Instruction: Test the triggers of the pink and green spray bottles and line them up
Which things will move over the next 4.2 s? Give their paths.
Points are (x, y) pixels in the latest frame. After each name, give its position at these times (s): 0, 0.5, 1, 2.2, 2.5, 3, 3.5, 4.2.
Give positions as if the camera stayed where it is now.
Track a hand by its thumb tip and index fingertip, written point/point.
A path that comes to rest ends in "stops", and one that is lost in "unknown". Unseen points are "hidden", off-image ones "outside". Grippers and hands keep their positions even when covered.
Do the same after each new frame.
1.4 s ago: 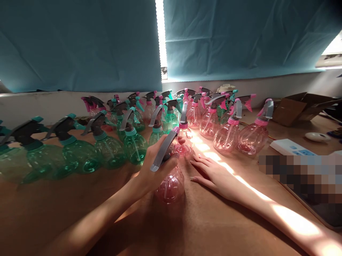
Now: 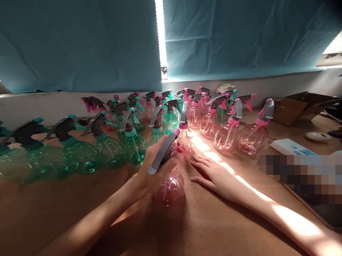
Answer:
pink spray bottle with grey head: (168, 176) (170, 175) (170, 175) (170, 176) (170, 175) (171, 179) (172, 177) (193, 172)
left hand: (177, 154)/(178, 154) (178, 153)/(183, 142) (178, 153)/(182, 146) (178, 153)/(176, 153) (178, 153)/(174, 154) (180, 157)/(177, 159) (179, 156)/(177, 157) (201, 149)/(198, 137)
right hand: (193, 179)/(188, 161) (193, 179)/(189, 161) (193, 179)/(189, 161) (193, 179)/(190, 161) (193, 179)/(189, 161) (192, 179)/(189, 161) (194, 178)/(187, 160) (204, 201)/(194, 158)

